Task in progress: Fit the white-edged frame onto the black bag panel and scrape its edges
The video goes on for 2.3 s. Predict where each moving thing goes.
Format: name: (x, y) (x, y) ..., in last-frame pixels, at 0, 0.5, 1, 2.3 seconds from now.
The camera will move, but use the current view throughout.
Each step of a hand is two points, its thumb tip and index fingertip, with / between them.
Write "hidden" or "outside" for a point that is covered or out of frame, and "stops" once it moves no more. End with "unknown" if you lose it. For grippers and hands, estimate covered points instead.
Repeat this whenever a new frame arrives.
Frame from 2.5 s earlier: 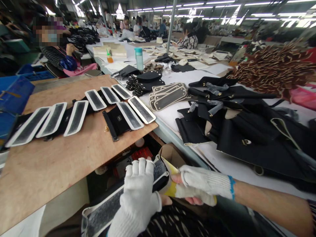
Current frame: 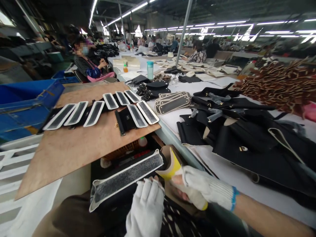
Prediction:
yellow forked scraper: (177, 174) hidden hidden (163, 152)
left hand: (148, 193)/(156, 179) (153, 192)/(164, 176) (160, 186)/(163, 177) (160, 179)/(147, 151)

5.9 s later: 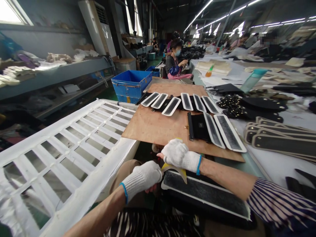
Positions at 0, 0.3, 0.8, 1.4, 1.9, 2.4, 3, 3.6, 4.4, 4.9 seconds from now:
black bag with white-edged base: (205, 201) (207, 202) (204, 200) (202, 200) (201, 199) (196, 196) (192, 199) (194, 199) (192, 197) (180, 198)
yellow forked scraper: (178, 167) (180, 174) (188, 172) (189, 174) (186, 162) (182, 162) (182, 167) (185, 164) (183, 163) (181, 170)
left hand: (163, 169)/(159, 176) (163, 174)/(155, 184) (164, 172)/(169, 166) stops
right hand: (157, 155)/(169, 155) (164, 155)/(173, 158) (176, 153)/(183, 161) (192, 178)/(185, 169) (186, 167)/(187, 168) (182, 164)/(185, 167) (181, 173)/(180, 160) (184, 169)/(183, 159) (184, 169)/(184, 166) (181, 176)/(181, 164)

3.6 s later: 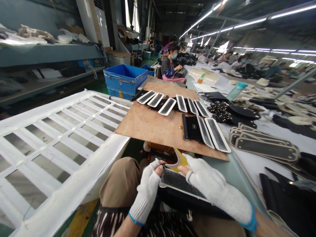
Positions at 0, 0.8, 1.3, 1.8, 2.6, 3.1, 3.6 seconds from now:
black bag with white-edged base: (193, 196) (191, 194) (179, 195) (190, 198) (195, 195) (194, 198) (189, 197)
left hand: (163, 166)/(165, 162) (162, 165)/(165, 163) (163, 166)/(167, 163) (169, 164)/(171, 166) (168, 164)/(170, 166) (169, 164)/(170, 165) (161, 169)/(162, 163)
right hand: (183, 167)/(180, 157) (182, 167)/(181, 164) (179, 174)/(178, 162) unknown

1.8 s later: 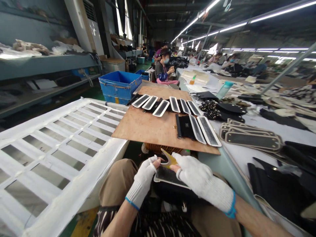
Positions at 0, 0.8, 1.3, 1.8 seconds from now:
left hand: (162, 159)/(165, 161) (161, 159)/(164, 162) (163, 160)/(165, 162) (155, 165)/(157, 161)

